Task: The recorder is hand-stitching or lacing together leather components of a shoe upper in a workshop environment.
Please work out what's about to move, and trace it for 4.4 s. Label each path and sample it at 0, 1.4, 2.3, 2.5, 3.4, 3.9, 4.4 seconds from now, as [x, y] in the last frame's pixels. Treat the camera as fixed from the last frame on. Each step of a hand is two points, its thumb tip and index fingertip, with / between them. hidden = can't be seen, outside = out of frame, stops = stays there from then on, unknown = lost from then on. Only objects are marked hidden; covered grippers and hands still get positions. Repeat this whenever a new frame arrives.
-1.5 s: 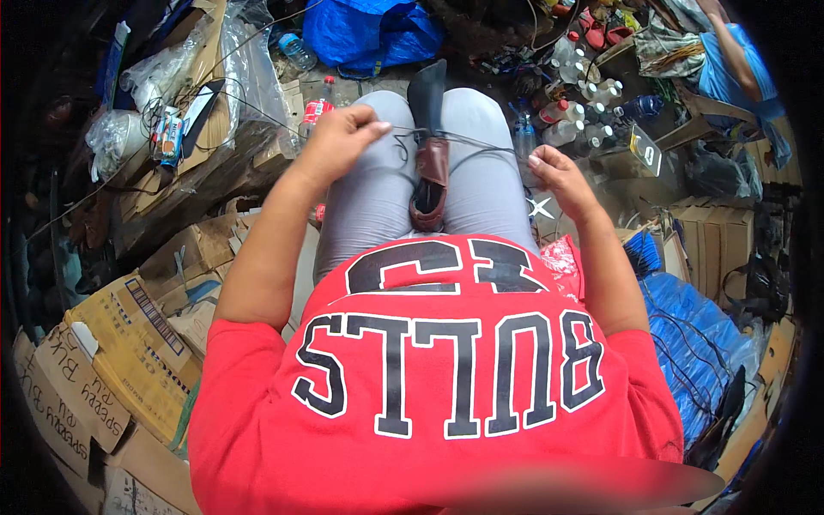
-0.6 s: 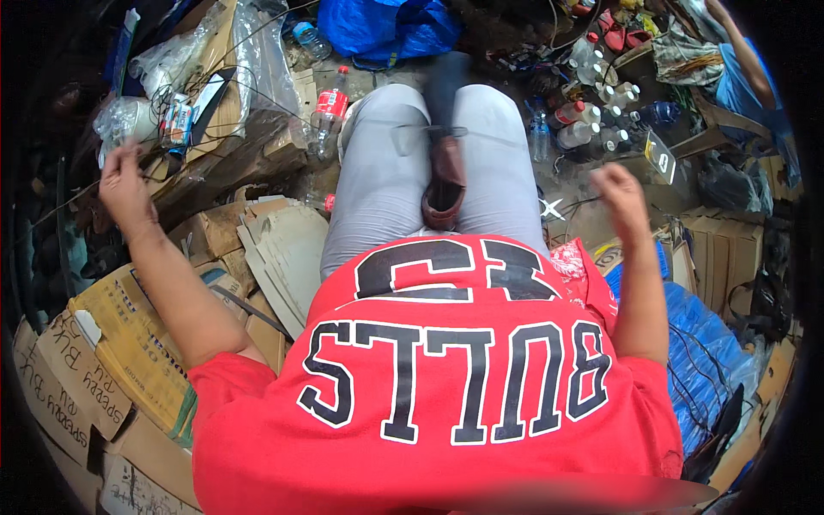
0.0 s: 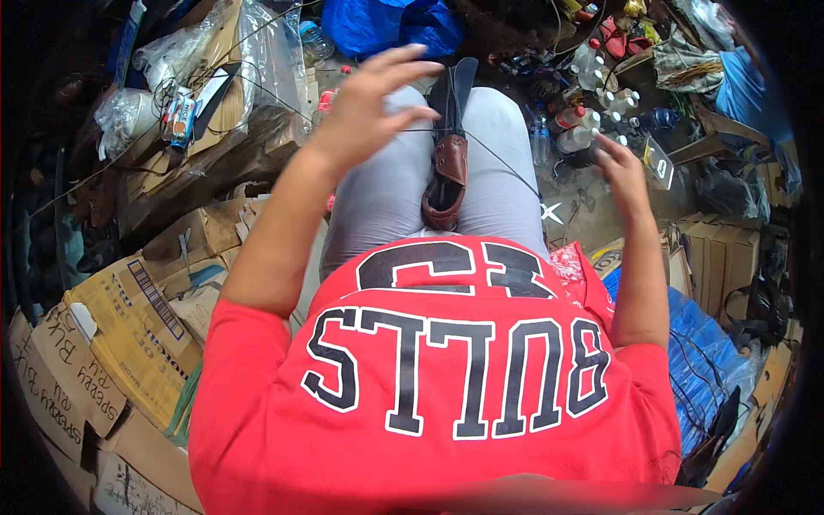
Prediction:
brown and black leather shoe: [448, 145] [456, 147] [459, 146] [460, 144] [460, 144] [464, 139] [458, 159]
black stitching thread: [466, 134] [488, 132] [481, 134] [473, 133] [483, 130] [502, 136] [481, 153]
left hand: [412, 104]/[417, 61] [473, 129]/[470, 117] [467, 119]/[476, 92] [417, 134]/[421, 110] [319, 72]/[328, 95] [471, 173]/[453, 139] [452, 157]/[463, 137]
right hand: [600, 156]/[597, 140] [502, 136]/[495, 126] [493, 132]/[487, 130] [520, 141]/[511, 158] [591, 130]/[579, 143] [486, 96]/[495, 63] [498, 132]/[515, 143]

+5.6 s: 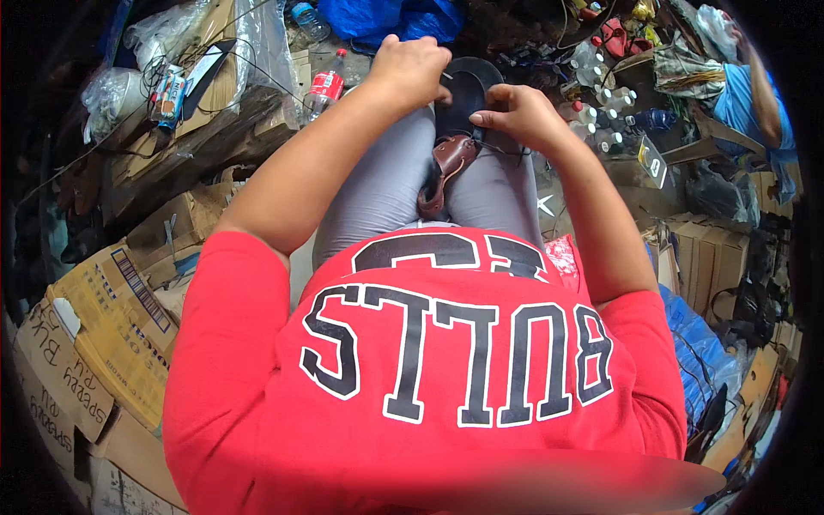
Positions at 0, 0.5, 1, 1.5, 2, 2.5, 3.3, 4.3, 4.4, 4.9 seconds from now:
black stitching thread: [496, 147] [489, 144] [489, 142] [485, 136] [482, 135] [478, 133] [453, 117] [476, 133] stops
metal sewing needle: [447, 76] hidden hidden hidden hidden hidden hidden [464, 130] [445, 130] [467, 128]
left hand: [444, 97]/[440, 73] [486, 126]/[485, 105] [475, 118]/[486, 113] [468, 123]/[488, 115] [462, 116]/[487, 98] [424, 109]/[427, 104] [349, 54]/[333, 53] [437, 129]/[451, 124] [429, 130]/[442, 125] [441, 124]/[458, 121]
right hand: [474, 123]/[492, 118] [502, 155]/[521, 160] [512, 146]/[500, 137] [507, 147]/[497, 136] [493, 138]/[493, 131] [499, 142]/[494, 129] [478, 119]/[495, 116] [511, 147]/[491, 134] [509, 153]/[490, 140] [512, 144]/[490, 132]

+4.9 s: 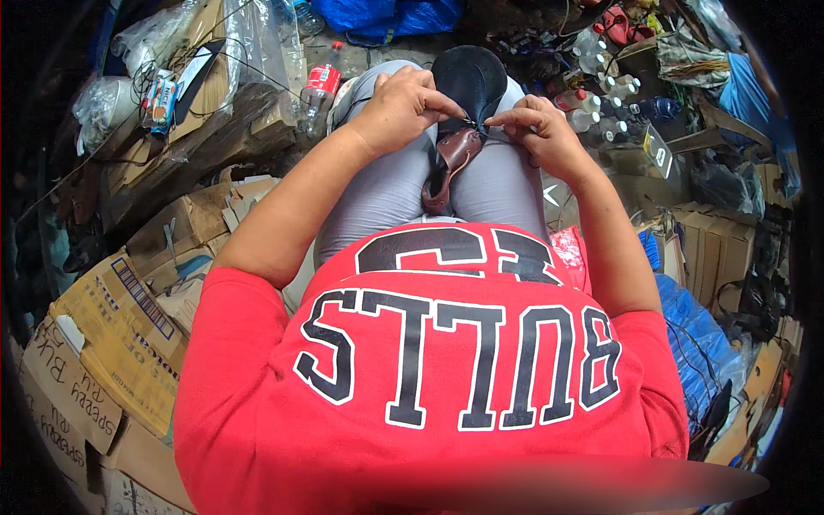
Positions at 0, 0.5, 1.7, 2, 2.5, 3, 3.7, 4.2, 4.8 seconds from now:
black stitching thread: [479, 125] [482, 127] [490, 134] [499, 137] [504, 129] [474, 122] stops
metal sewing needle: [469, 121] hidden [506, 128] [528, 151] hidden hidden hidden hidden hidden
left hand: [441, 117]/[459, 113] [451, 119]/[468, 116] [451, 116]/[452, 113] [458, 117]/[459, 116] [457, 120]/[458, 117] [420, 110]/[419, 114] [333, 130]/[336, 121] [252, 85]/[250, 58] [219, 90]/[219, 104]
right hand: [516, 136]/[492, 124] [516, 137]/[492, 122] [512, 143]/[518, 136] [528, 160]/[534, 151] [544, 100]/[551, 97] [520, 129]/[514, 127] [583, 158]/[572, 154] [628, 195]/[630, 176] [617, 173]/[618, 176]

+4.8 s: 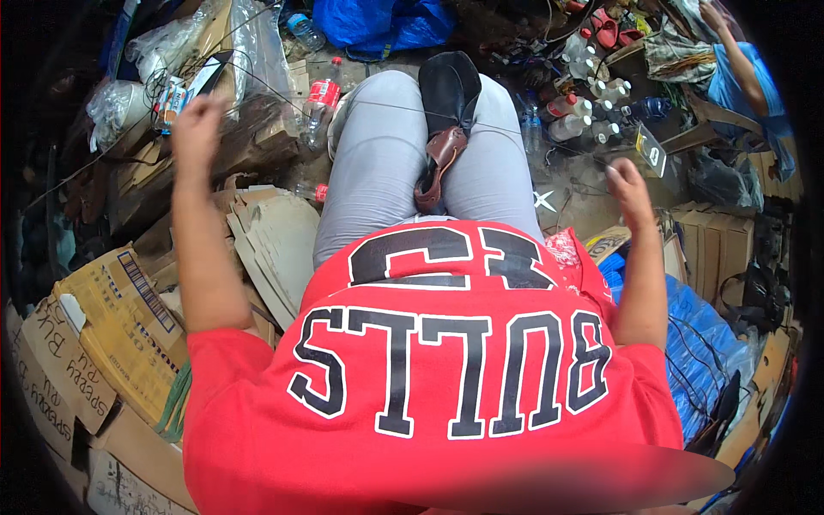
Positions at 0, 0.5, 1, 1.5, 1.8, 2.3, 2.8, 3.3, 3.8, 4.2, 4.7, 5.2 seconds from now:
black stitching thread: [469, 125] [491, 130] [474, 126] [467, 127] [463, 120] [445, 122] [473, 120] [475, 124] [474, 121] [485, 132] [474, 125] [472, 122]
metal sewing needle: hidden [525, 116] [479, 123] hidden hidden hidden hidden hidden hidden hidden hidden hidden
metal sewing needle: hidden hidden hidden hidden hidden hidden hidden hidden hidden [498, 139] [481, 119] [472, 117]
left hand: [227, 97]/[226, 110] [441, 109]/[459, 82] [458, 120]/[462, 107] [450, 124]/[467, 116] [451, 120]/[469, 104] [381, 123]/[378, 112] [351, 31]/[372, 47] [345, 52]/[345, 78] [480, 105]/[471, 70] [472, 101]/[472, 78] [465, 103]/[471, 90] [456, 110]/[474, 93]
right hand: [609, 171]/[609, 173] [544, 129]/[539, 117] [493, 124]/[486, 117] [490, 137]/[477, 126] [480, 129]/[475, 128] [500, 135]/[506, 130] [508, 102]/[508, 97] [566, 114]/[562, 136] [483, 129]/[496, 126] [515, 137]/[514, 135] [500, 129]/[489, 118] [497, 127]/[484, 116]

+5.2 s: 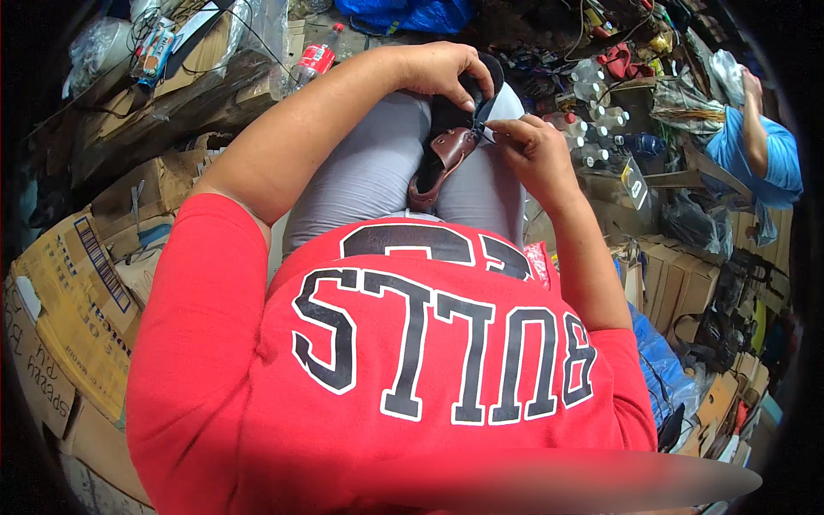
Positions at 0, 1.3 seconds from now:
left hand: [464, 111]/[487, 97] [423, 109]/[437, 105]

